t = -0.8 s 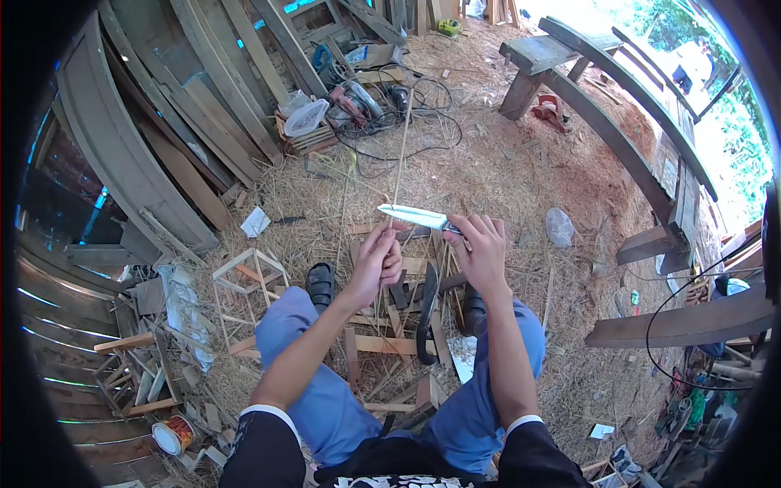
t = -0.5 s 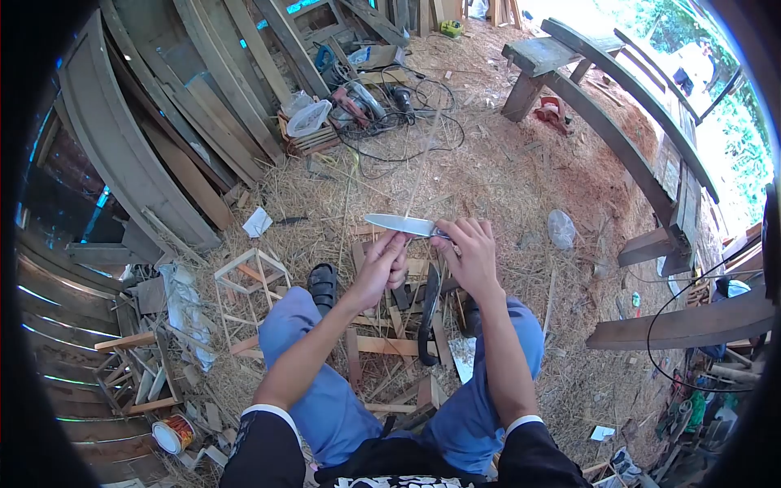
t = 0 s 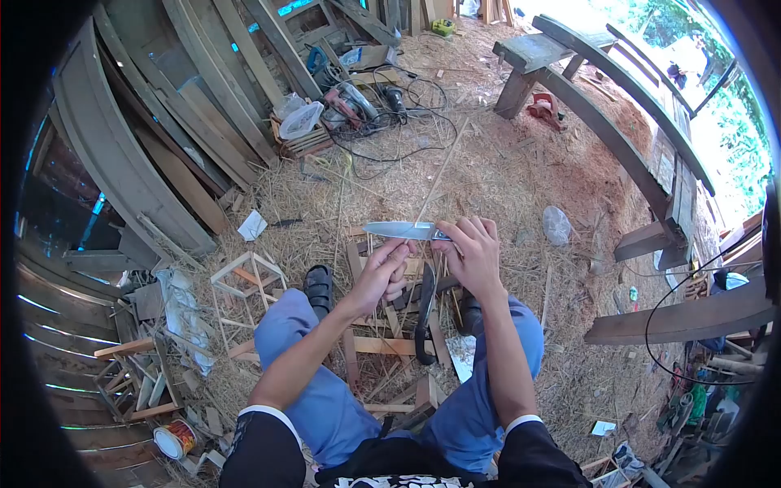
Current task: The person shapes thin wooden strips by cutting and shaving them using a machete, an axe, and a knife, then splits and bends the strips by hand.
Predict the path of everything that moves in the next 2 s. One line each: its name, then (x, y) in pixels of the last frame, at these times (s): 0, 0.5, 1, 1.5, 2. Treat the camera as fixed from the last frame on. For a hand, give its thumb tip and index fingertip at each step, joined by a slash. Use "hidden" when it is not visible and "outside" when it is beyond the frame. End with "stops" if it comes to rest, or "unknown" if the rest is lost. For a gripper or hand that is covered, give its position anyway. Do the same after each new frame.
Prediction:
knife with shiny blade: (411, 231) (483, 207) (412, 221) (405, 229) (407, 232)
thin wooden strip: (431, 195) (401, 196) (421, 188) (425, 191) (428, 195)
left hand: (404, 247)/(414, 254) (384, 246)/(393, 254) (404, 228)/(414, 235) (407, 240)/(414, 240) (406, 240)/(414, 240)
right hand: (438, 242)/(441, 227) (501, 224)/(507, 214) (428, 234)/(435, 224) (423, 242)/(429, 230) (426, 244)/(433, 229)

